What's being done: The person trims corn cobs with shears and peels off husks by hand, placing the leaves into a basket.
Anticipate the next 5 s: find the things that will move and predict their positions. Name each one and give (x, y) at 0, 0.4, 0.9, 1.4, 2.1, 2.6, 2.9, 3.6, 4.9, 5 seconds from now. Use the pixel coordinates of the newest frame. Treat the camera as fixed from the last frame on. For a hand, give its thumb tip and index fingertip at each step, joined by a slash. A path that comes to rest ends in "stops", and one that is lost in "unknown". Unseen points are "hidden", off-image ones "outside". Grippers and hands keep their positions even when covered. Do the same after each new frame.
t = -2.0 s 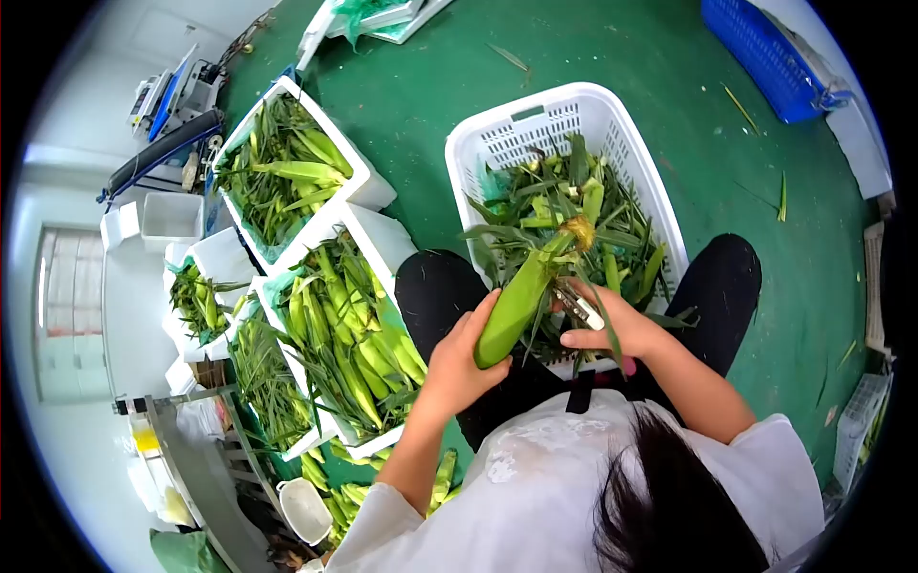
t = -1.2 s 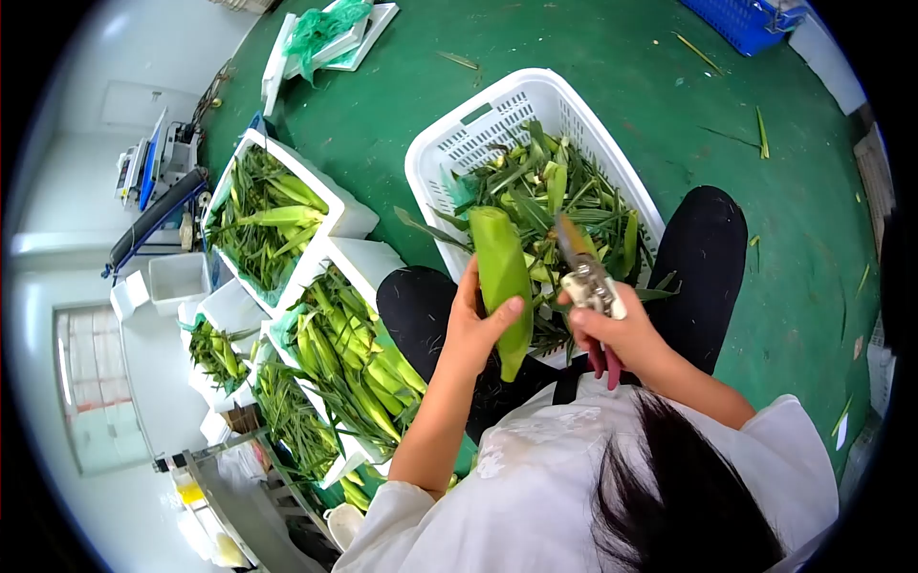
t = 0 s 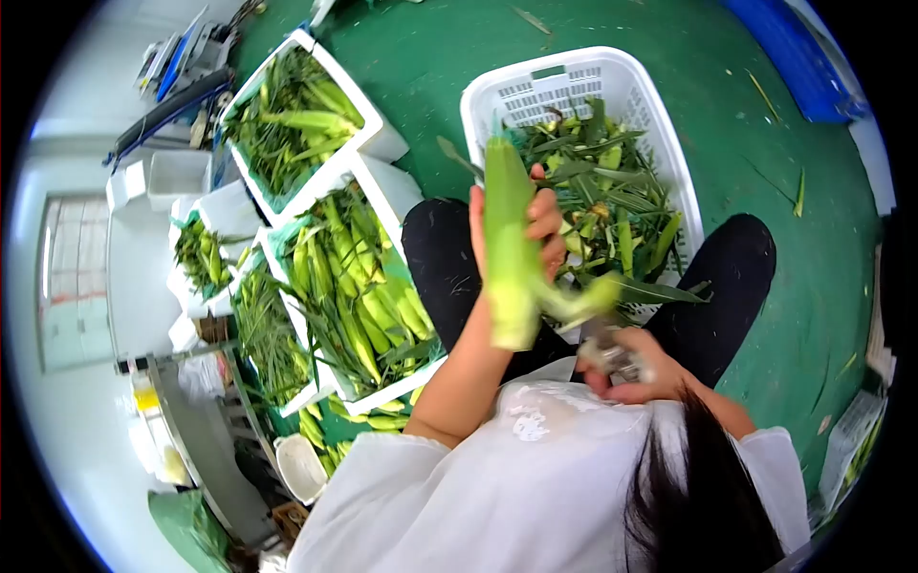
pruning shears with pink handles: (612, 355) (643, 218) (551, 292) (571, 300) (591, 307) (570, 311) (527, 309) (617, 276) (633, 320) (673, 299)
green corn cob: (509, 244) (500, 291) (455, 290) (380, 359) hidden hidden hidden hidden hidden hidden
green corn cob: hidden hidden hidden hidden hidden (335, 353) (392, 306) (537, 247) (517, 210) (519, 212)
left hand: (474, 188)/(538, 176) (452, 259)/(505, 248) (435, 277)/(443, 258) (348, 361)/(360, 333) (356, 368)/(358, 368) (320, 353)/(342, 340) (360, 312)/(417, 279) (527, 307)/(494, 268) (444, 197)/(469, 177) (450, 180)/(479, 163)
right hand: (614, 386)/(594, 351) (646, 226)/(614, 221) (532, 319)/(533, 285) (557, 218)/(555, 206) (599, 314)/(584, 303) (568, 339)/(554, 308) (515, 349)/(503, 294) (602, 302)/(604, 231) (621, 343)/(607, 318) (654, 328)/(649, 300)

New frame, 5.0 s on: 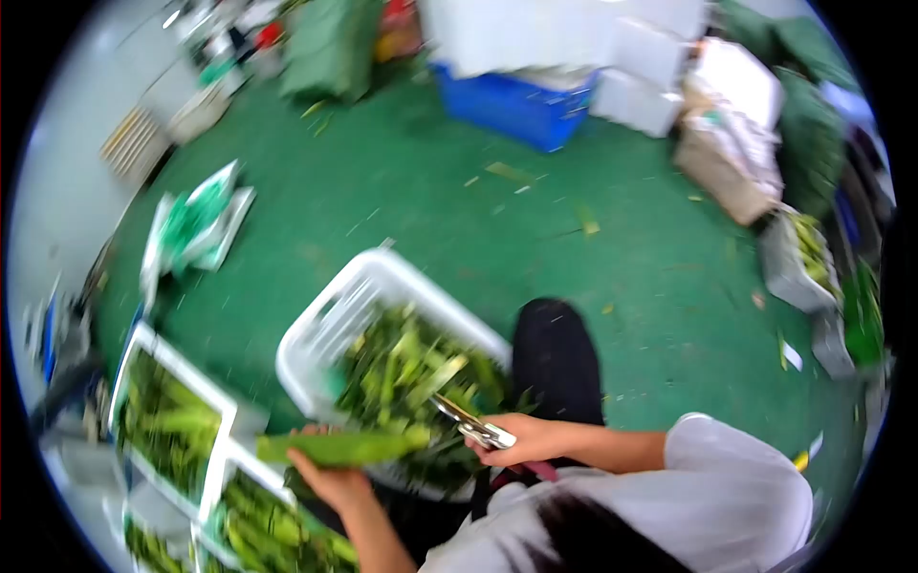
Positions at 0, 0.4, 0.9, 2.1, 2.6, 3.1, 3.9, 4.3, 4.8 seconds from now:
pruning shears with pink handles: (485, 433) (685, 366) hidden hidden (413, 457) (425, 436) (422, 345) (420, 454) (423, 478)
green corn cob: (344, 448) (661, 332) hidden hidden hidden hidden hidden hidden hidden
green corn cob: hidden hidden hidden (265, 565) (332, 501) (387, 489) (296, 493) (341, 492) (342, 462)
left hand: (287, 453)/(300, 429) (466, 360)/(457, 336) unknown
right hand: (482, 462)/(470, 446) (675, 368)/(661, 362) unknown

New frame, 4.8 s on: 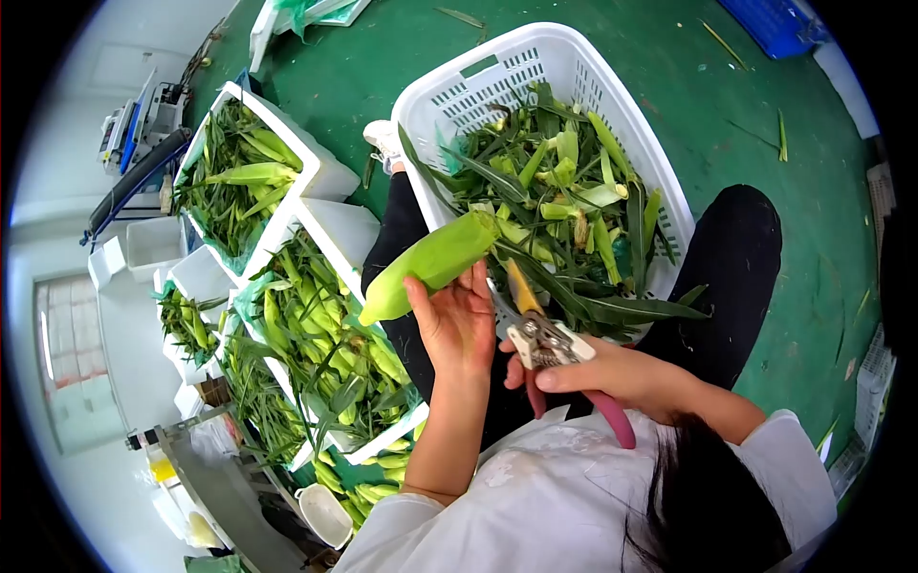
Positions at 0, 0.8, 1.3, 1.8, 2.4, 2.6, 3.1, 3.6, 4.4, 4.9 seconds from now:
pruning shears with pink handles: (546, 341) (539, 289) (530, 307) (550, 287) (509, 350) (546, 362) (555, 360) (570, 320) (571, 331) (569, 331)
green corn cob: (429, 264) (451, 304) (485, 320) (479, 325) (364, 544) hidden hidden hidden hidden hidden
green corn cob: hidden hidden hidden hidden hidden hidden (329, 356) (474, 335) (410, 269) (451, 283)
left hand: (400, 281)/(439, 246) (430, 301)/(478, 274) (482, 337)/(475, 356) (429, 318)/(483, 317) (374, 539)/(382, 539) (346, 539)/(345, 538) (334, 365)/(321, 347) (475, 367)/(472, 324) (384, 273)/(375, 238) (376, 265)/(417, 245)
right hand: (538, 376)/(513, 348) (523, 327)/(511, 297) (511, 335)/(502, 304) (525, 328)/(512, 292) (501, 372)/(495, 343) (538, 372)/(533, 343) (545, 400)/(534, 344) (549, 367)/(542, 288) (552, 365)/(543, 323) (559, 354)/(554, 339)

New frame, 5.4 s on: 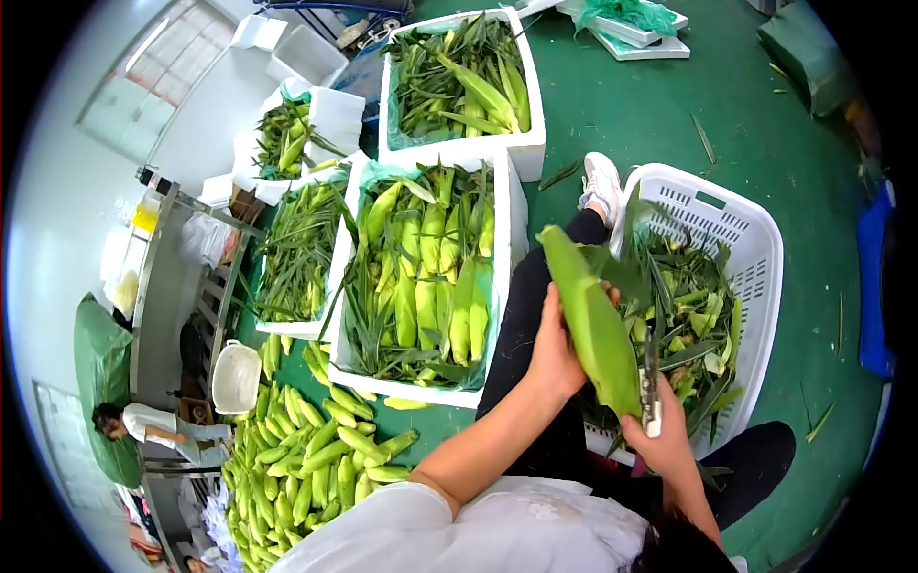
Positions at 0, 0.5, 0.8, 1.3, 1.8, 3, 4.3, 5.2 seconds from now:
pruning shears with pink handles: (651, 393) (655, 407) (714, 390) (697, 421) (685, 414) (636, 430) (695, 448) (683, 412)
green corn cob: (591, 322) (627, 354) (631, 387) (649, 395) (608, 433) hidden hidden hidden
green corn cob: hidden hidden hidden hidden hidden (424, 284) (651, 371) (648, 336)
left hand: (553, 283)/(590, 278) (632, 389)/(622, 335) (621, 420)/(637, 371) (618, 410)/(661, 377) (586, 467)/(621, 413) (415, 298)/(443, 310) (647, 414)/(647, 367) (633, 315)/(643, 314)
right hand: (628, 420)/(642, 386) (626, 428)/(644, 381) (682, 408)/(686, 392) (679, 428)/(688, 408) (655, 440)/(648, 421) (628, 444)/(615, 423) (684, 461)/(669, 430) (659, 415)/(687, 396)

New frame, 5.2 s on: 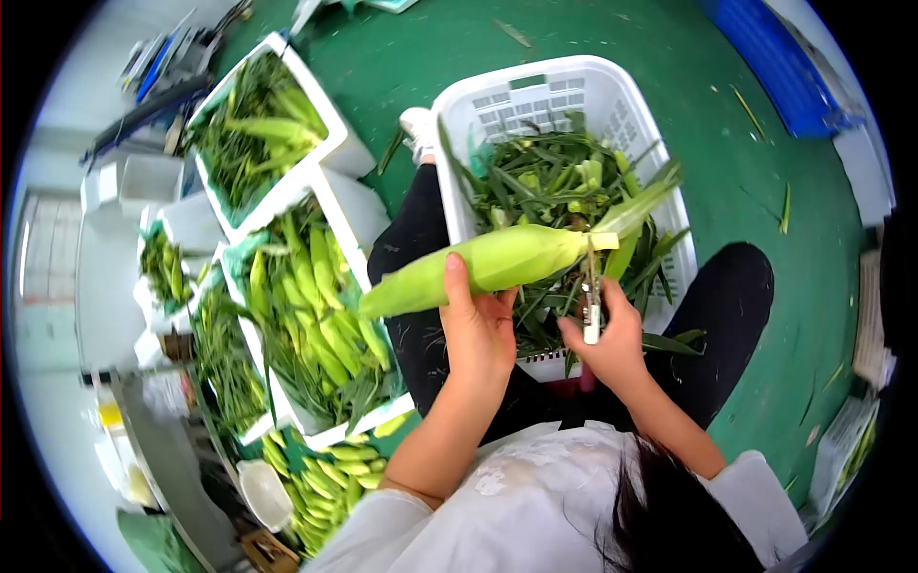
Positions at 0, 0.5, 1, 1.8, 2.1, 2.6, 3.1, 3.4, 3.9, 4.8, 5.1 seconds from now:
pruning shears with pink handles: (591, 308) (577, 363) (563, 365) (624, 305) (647, 326) (625, 340) (591, 307) (608, 328) (441, 391) (731, 167) (575, 368)
green corn cob: (480, 266) (309, 523) hidden hidden hidden hidden hidden hidden hidden hidden hidden
green corn cob: hidden (354, 337) (360, 314) (556, 292) (555, 284) (467, 190) (487, 248) (380, 305) (299, 403) hidden hidden
left hand: (442, 261)/(468, 247) (286, 525)/(294, 513) (366, 296)/(356, 302) (521, 353)/(514, 280) (515, 353)/(512, 271) (460, 194)/(459, 165) (451, 247)/(479, 221) (334, 291)/(379, 257) (294, 391)/(330, 348) (301, 565)/(303, 550) (293, 327)/(300, 322)
right hand: (564, 327)/(587, 290) (572, 406)/(557, 359) (561, 413)/(547, 365) (597, 335)/(605, 275) (633, 356)/(614, 327) (615, 367)/(588, 344) (570, 323)/(570, 325) (596, 340)/(584, 330) (429, 428)/(416, 391) (697, 177)/(690, 155) (580, 374)/(566, 353)

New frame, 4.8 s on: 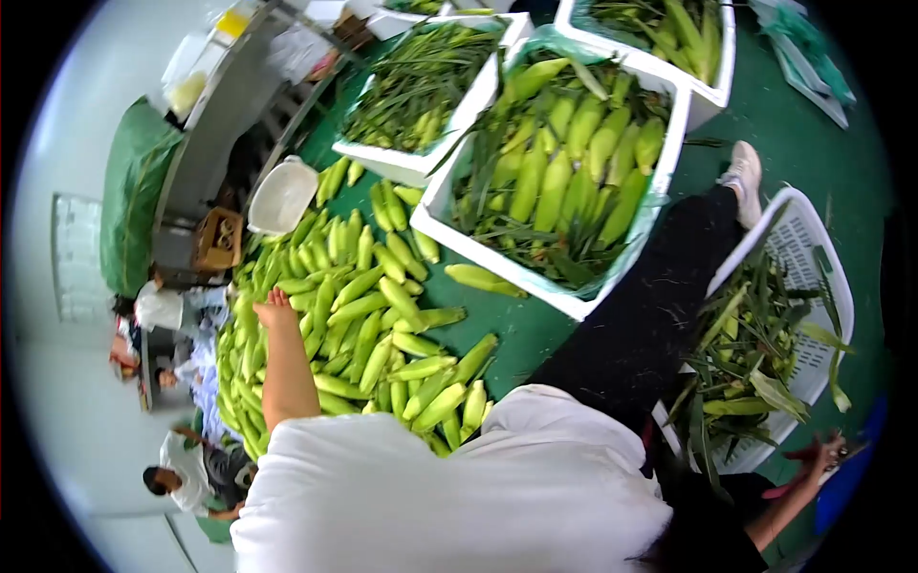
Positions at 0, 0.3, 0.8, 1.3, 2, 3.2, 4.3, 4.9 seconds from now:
pruning shears with pink handles: (829, 458) (710, 441) (718, 440) (751, 436) (758, 432) (759, 461) (753, 434) (780, 440)
green corn cob: hidden hidden (642, 181) (767, 335) (763, 377) (767, 358) (797, 353) (791, 347)
left hand: (255, 292)/(273, 281) (567, 145)/(568, 147) (614, 200)/(624, 215) (773, 343)/(760, 306) (733, 390)/(779, 354) (759, 388)/(761, 338) (812, 335)/(800, 329) (804, 307)/(805, 335)
right hand: (822, 439)/(828, 426) (717, 450)/(709, 425) (708, 447)/(712, 420) (736, 441)/(767, 407) (755, 430)/(770, 416) (760, 471)/(754, 435) (744, 426)/(749, 424) (770, 435)/(784, 423)

